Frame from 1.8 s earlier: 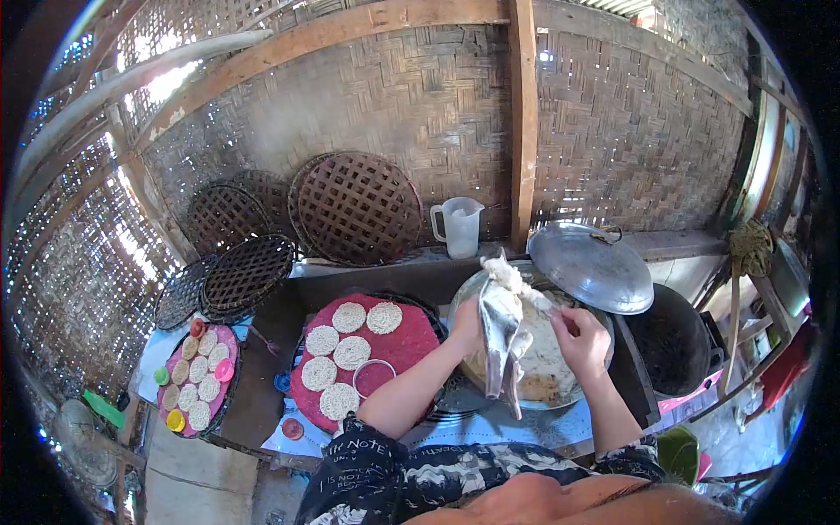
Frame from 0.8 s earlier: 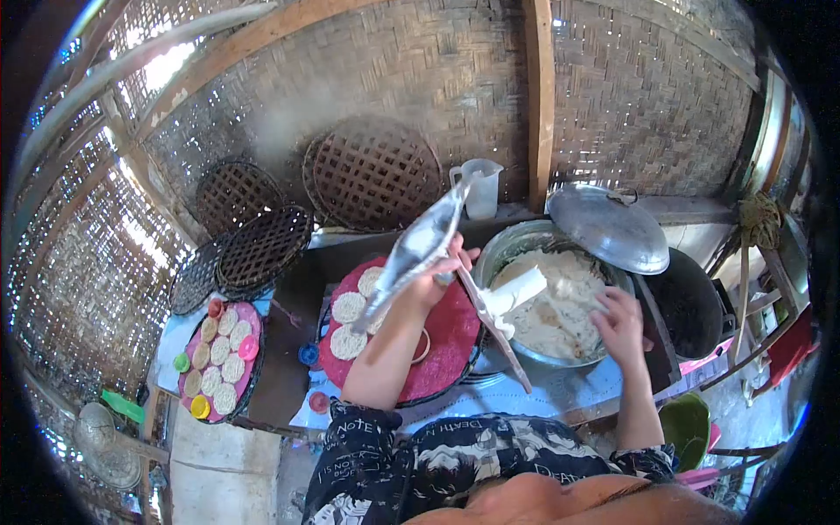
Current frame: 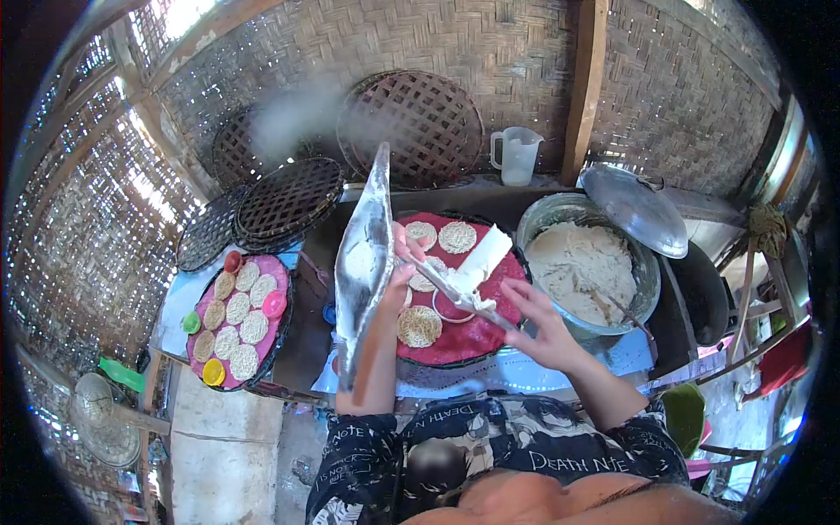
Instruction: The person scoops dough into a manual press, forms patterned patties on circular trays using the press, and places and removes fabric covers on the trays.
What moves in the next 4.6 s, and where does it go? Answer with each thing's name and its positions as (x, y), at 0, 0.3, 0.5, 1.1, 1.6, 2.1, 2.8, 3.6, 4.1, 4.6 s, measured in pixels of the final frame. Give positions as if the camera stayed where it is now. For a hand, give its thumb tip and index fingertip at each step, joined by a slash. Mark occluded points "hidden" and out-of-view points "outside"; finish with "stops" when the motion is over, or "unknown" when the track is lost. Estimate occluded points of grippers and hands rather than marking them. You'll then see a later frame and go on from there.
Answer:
metal dough press body: (364, 260) (383, 265) (416, 271) (320, 215) (369, 279) (417, 278) (364, 303) (306, 329) (316, 331) (318, 323)
wooden press plunger: (462, 289) (460, 274) (474, 266) (424, 221) (538, 248) (475, 255) (345, 312) (276, 344) (286, 346) (295, 337)
left hand: (418, 268)/(400, 244) (432, 265)/(421, 252) (453, 266)/(438, 231) (356, 213)/(347, 197) (386, 257)/(393, 217) (433, 301)/(423, 263) (368, 308)/(352, 273) (296, 321)/(326, 303) (305, 319)/(337, 310) (330, 337)/(341, 309)
right hand: (504, 342)/(505, 288) (481, 320)/(483, 288) (490, 308)/(483, 284) (559, 255)/(545, 251) (592, 236)/(510, 238) (463, 316)/(506, 209) (547, 261)/(551, 224) (527, 275)/(531, 263) (526, 308)/(554, 277) (458, 292)/(463, 246)

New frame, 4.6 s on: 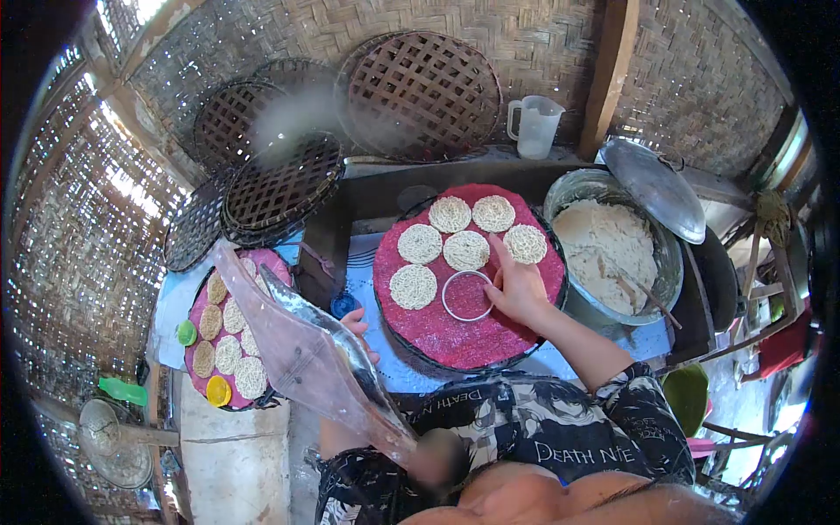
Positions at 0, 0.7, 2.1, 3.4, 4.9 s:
metal dough press body: (336, 341) (388, 314) (476, 285) (487, 287) (360, 305)
wooden press plunger: (310, 361) (427, 271) (504, 252) (501, 262) (325, 295)
left hand: (351, 358)/(361, 322) (418, 305)/(401, 269) (374, 195)/(417, 172) (391, 194)/(432, 190) (367, 287)/(361, 271)
right hand: (491, 288)/(496, 236) (500, 308)/(485, 263) (542, 269)/(525, 298) (535, 293)/(536, 292) (508, 275)/(516, 274)

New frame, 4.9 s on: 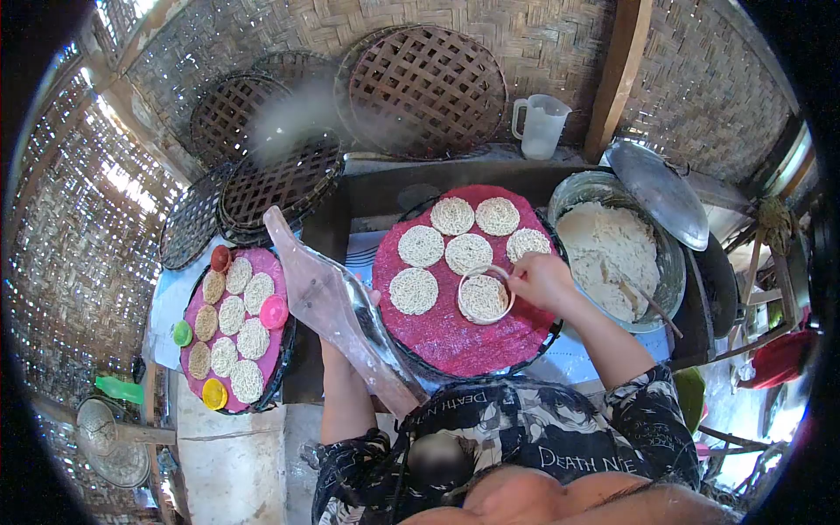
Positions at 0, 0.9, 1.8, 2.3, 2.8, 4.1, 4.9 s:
metal dough press body: (360, 310) hidden (556, 293) (530, 272) (537, 294) (571, 280) (468, 386)
wooden press plunger: (323, 299) (379, 284) (571, 270) (545, 254) (550, 279) (740, 301) (570, 330)
wooden-handled dough spatula: (643, 297) (643, 297) (643, 297) (643, 297) (643, 297) hidden (668, 291)
white ring mold: (486, 295) (534, 295) stops
left hand: (367, 292)/(361, 274) (402, 287)/(389, 264) (465, 187)/(501, 185) (442, 177)/(474, 175) (447, 194)/(481, 203) (592, 305)/(594, 270) (532, 377)/(489, 327)
right hand: (513, 281)/(520, 280) (555, 277)/(559, 272) (603, 285)/(596, 322) (579, 270)/(584, 299) (582, 296)/(586, 327) (775, 292)/(795, 281) (665, 290)/(663, 286)

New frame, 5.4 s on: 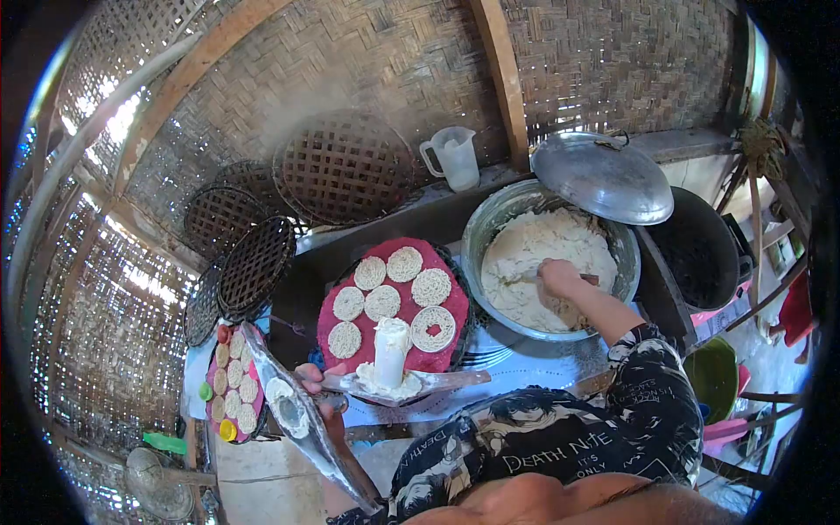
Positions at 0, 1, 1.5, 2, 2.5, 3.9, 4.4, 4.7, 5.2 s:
metal dough press body: (289, 407) (475, 323) (459, 306) (483, 303) (430, 291) (474, 301) (433, 280) (472, 298) (458, 281)
wooden press plunger: (390, 379) (467, 388) (484, 349) (485, 372) (474, 341) (470, 366) (476, 341) (499, 336) (492, 338)
wooden-handled dough spatula: (551, 276) (561, 270) (564, 248) (578, 272) (522, 270) (547, 273) (528, 251) (498, 290) (511, 307)
left hand: (335, 409)/(312, 384) (490, 335)/(475, 301) (464, 297)/(466, 279) (496, 308)/(482, 287) (433, 267)/(451, 265) (486, 302)/(477, 288) (428, 269)/(433, 255) (468, 278)/(475, 266) (445, 265)/(459, 260)
right hand: (548, 281)/(544, 275) (573, 288)/(568, 265) (587, 267)/(602, 259) (529, 318)/(532, 309) (542, 287)/(551, 272) (524, 305)/(528, 299) (552, 284)/(558, 271) (515, 308)/(519, 298) (522, 323)/(532, 310)

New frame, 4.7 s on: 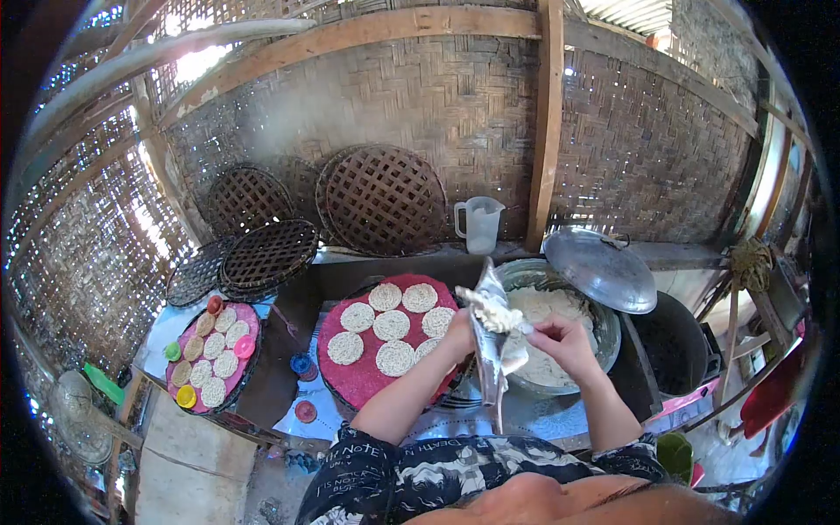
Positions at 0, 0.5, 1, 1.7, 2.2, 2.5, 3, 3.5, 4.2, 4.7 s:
metal dough press body: (488, 331) (473, 319) (467, 311) (401, 284) (414, 340) (416, 328) (420, 306) (435, 326) (423, 338) (427, 335)
wooden press plunger: (504, 367) (490, 374) (487, 374) (477, 334) (497, 305) (456, 301) (464, 286) (458, 300) (442, 319) (445, 314)
wooden-handled dough spatula: (517, 323) (526, 337) (527, 346) hidden hidden hidden hidden (511, 352) stops
left hand: (490, 312)/(496, 305) (467, 302)/(478, 302) (463, 299)/(476, 299) (436, 298)/(434, 280) (434, 365)/(437, 326) (437, 352)/(431, 326) (437, 334)/(428, 283) (354, 259)/(389, 248) (352, 282)/(376, 280) (350, 277)/(384, 265)
right hand: (530, 337)/(534, 331) (534, 350)/(544, 341) (539, 357)/(544, 350) (545, 348)/(523, 333) (508, 313)/(489, 282) (457, 356)/(459, 284) (500, 319)/(471, 323) (492, 307)/(479, 338) (472, 329)/(479, 356) (479, 322)/(477, 338)

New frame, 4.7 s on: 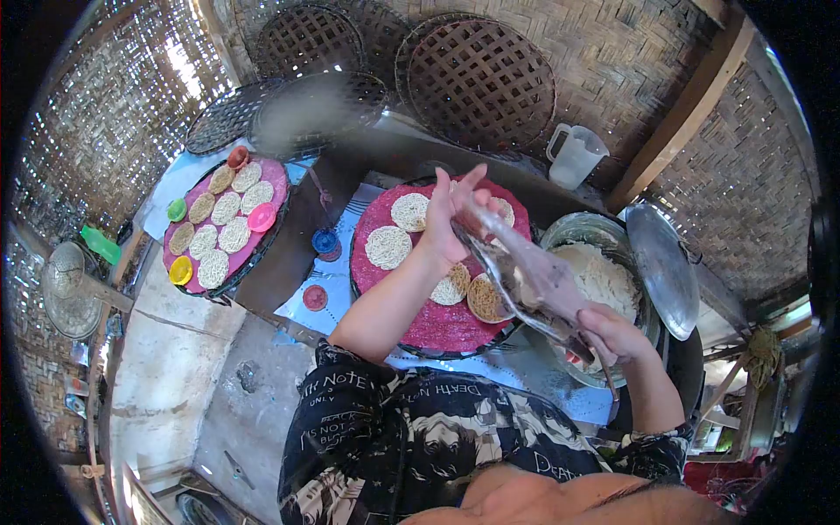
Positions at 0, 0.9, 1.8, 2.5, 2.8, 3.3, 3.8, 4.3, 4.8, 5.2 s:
metal dough press body: (511, 289) (304, 338) (281, 348) (347, 272) (403, 282) (375, 280) (387, 271) (381, 284) (412, 268) hidden
wooden press plunger: (542, 273) (256, 321) (238, 348) (397, 252) (433, 254) (396, 258) (414, 257) (402, 269) (431, 252) (328, 287)
white ring mold: (491, 299) (494, 296) (395, 294) (376, 302) (376, 302) (376, 302) (376, 302) (376, 302) (376, 302) (393, 294)
left hand: (432, 171)/(482, 172) (288, 303)/(286, 276) (278, 329)/(272, 304) (354, 297)/(352, 246) (287, 187)/(331, 171) (270, 198)/(305, 182) (300, 195)/(328, 192) (283, 201)/(312, 202) (299, 211)/(351, 194) (317, 274)/(315, 260)
right hand: (585, 312)/(558, 312) (515, 284)/(520, 285) (413, 272)/(420, 270) (439, 281)/(409, 311) (478, 258)/(458, 299) (436, 261)/(436, 302) (454, 266)/(465, 290) (442, 282)/(453, 301) (475, 279)/(465, 264) (420, 274)/(426, 271)

